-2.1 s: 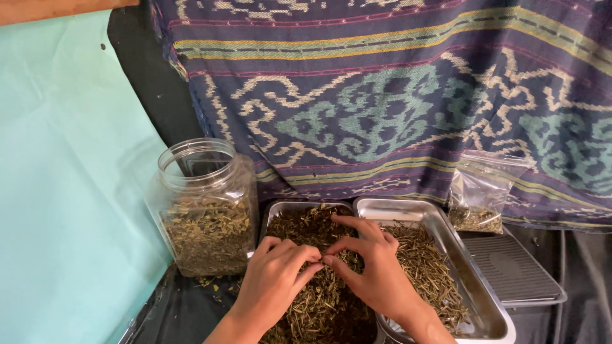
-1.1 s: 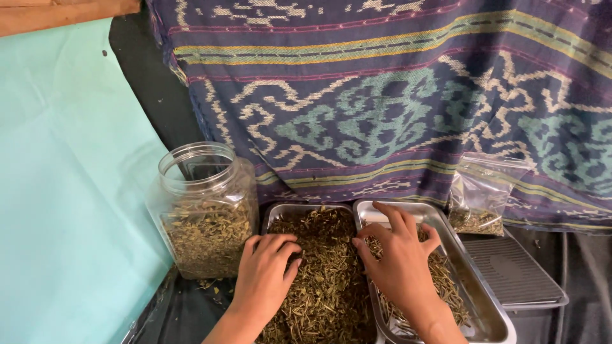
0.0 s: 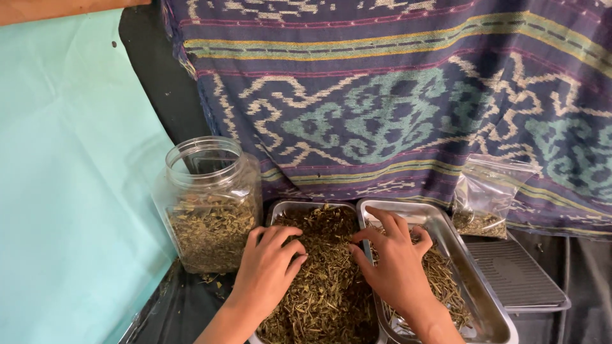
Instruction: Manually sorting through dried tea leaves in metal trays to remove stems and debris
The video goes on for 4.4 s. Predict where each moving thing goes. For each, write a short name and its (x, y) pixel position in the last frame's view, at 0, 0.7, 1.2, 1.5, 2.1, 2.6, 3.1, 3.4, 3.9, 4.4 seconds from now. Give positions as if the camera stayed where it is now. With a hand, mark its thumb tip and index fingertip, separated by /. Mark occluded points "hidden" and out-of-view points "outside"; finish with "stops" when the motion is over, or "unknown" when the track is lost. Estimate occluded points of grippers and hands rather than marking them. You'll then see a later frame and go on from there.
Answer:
left hand: (305, 259)/(301, 256) (314, 257)/(317, 252) (313, 256)/(315, 252) (313, 257)/(315, 253) (308, 253)/(310, 252) (309, 253)/(309, 254) (329, 269)/(325, 254) (326, 267)/(322, 263) (318, 263)/(319, 257) (316, 261)/(315, 258)
right hand: (351, 249)/(353, 244) (374, 239)/(379, 234) (342, 313)/(359, 281) (348, 303)/(359, 293) (342, 273)/(340, 261) (330, 274)/(333, 273) (334, 261)/(335, 262) (334, 263)/(332, 262) (348, 250)/(349, 245) (340, 279)/(345, 273)

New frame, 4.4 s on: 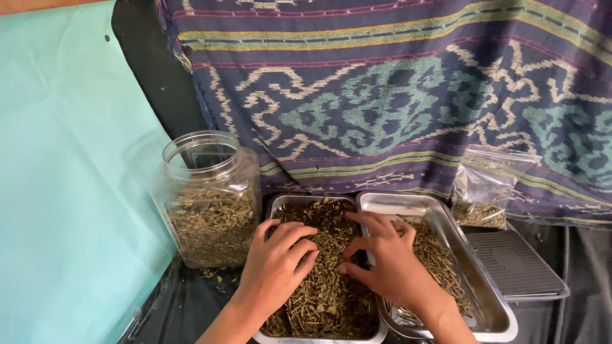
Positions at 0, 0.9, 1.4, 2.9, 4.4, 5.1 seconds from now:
left hand: (316, 253)/(315, 249) (315, 251)/(314, 249) (315, 253)/(315, 250) (327, 287)/(317, 290) (315, 245)/(314, 243) (323, 252)/(322, 240)
right hand: (340, 270)/(345, 265) (391, 231)/(394, 233) (362, 246)/(366, 245) (357, 250)/(356, 249) (333, 268)/(331, 265) (328, 248)/(326, 245)

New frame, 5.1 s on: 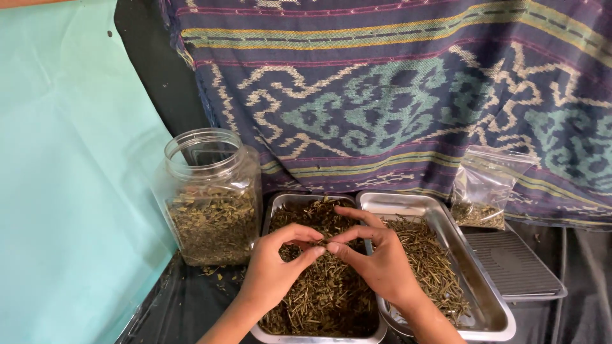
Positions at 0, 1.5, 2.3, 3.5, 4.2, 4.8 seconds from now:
dried tea sprig: (323, 245) (327, 201) hidden (335, 241) (340, 247) hidden
left hand: (324, 250)/(324, 239) (321, 208)/(325, 201) (306, 225)/(308, 221) (324, 247)/(327, 240) (336, 257)/(337, 246) (303, 239)/(308, 235)
right hand: (329, 246)/(328, 243) (337, 253)/(339, 255) (306, 300)/(308, 294) (340, 246)/(341, 244) (344, 259)/(344, 247) (391, 253)/(387, 239)

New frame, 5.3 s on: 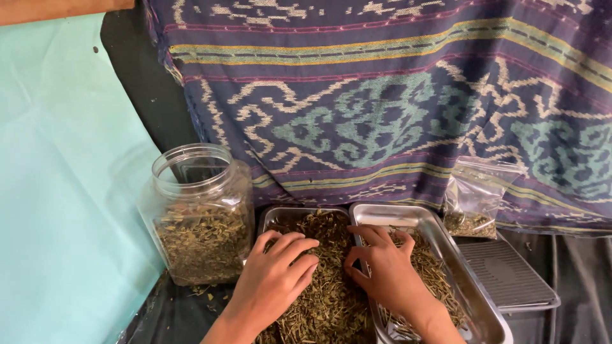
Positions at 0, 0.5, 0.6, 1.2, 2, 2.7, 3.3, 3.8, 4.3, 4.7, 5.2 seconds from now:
dried tea leaf piece: hidden hidden hidden hidden hidden hidden hidden (323, 261) (281, 207) (198, 173) hidden
left hand: (312, 264)/(315, 262) (323, 271)/(321, 263) (321, 267)/(321, 262) (311, 260)/(311, 258) (311, 261)/(310, 259) (312, 261)/(312, 260) (314, 264)/(316, 257) (317, 267)/(320, 255) (272, 216)/(265, 212) (197, 178)/(194, 178) (309, 232)/(310, 225)
right hand: (348, 271)/(348, 273) (331, 260)/(331, 261) (330, 262)/(329, 262) (368, 242)/(370, 239) (338, 269)/(336, 268) (340, 271)/(337, 271) (335, 273)/(332, 261) (333, 270)/(329, 268) (335, 268)/(331, 266) (337, 267)/(333, 266) (324, 267)/(317, 236)

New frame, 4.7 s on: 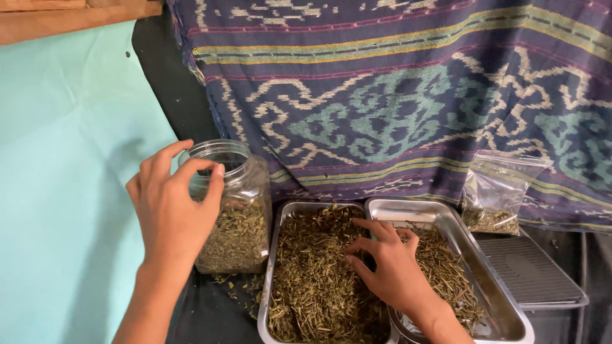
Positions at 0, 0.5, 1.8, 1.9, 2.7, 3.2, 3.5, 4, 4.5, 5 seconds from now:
dried tea leaf piece: hidden hidden hidden hidden hidden hidden (355, 256) (348, 258) (343, 255) (344, 251)
left hand: (218, 170)/(215, 170) (324, 223)/(324, 216) (318, 248)/(320, 247) (327, 246)/(326, 243) (321, 244)/(324, 239) (321, 245)/(322, 241) (331, 253)/(335, 240) (342, 265)/(344, 249) (337, 256)/(335, 254) (335, 254)/(335, 251)
right hand: (351, 258)/(347, 257) (339, 258)/(332, 228) (345, 258)/(334, 236) (341, 255)/(338, 252) (374, 249)/(370, 242) (367, 270)/(364, 270) (359, 260)/(356, 260) (350, 259)/(349, 264) (345, 263)/(342, 252) (351, 251)/(350, 250)

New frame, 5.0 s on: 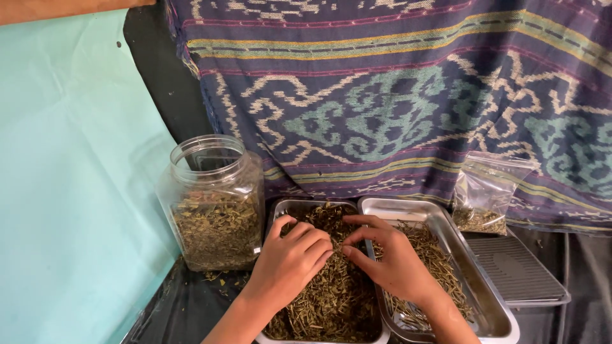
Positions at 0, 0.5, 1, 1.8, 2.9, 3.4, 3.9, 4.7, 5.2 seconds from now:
dried tea leaf piece: (338, 248) (336, 249) hidden hidden (265, 178) hidden hidden hidden hidden
left hand: (328, 252)/(329, 248) (332, 252)/(330, 248) (315, 236)/(315, 233) (321, 249)/(324, 238) (261, 180)/(257, 182) (235, 168)/(235, 164) (301, 235)/(306, 226) (306, 239)/(311, 235) (327, 264)/(330, 250)
right hand: (344, 248)/(344, 248) (340, 251)/(338, 249) (350, 255)/(345, 251) (348, 272)/(351, 271) (351, 245)/(349, 245) (345, 251)/(342, 250) (314, 294)/(313, 284) (314, 298)/(315, 294) (335, 260)/(334, 257)

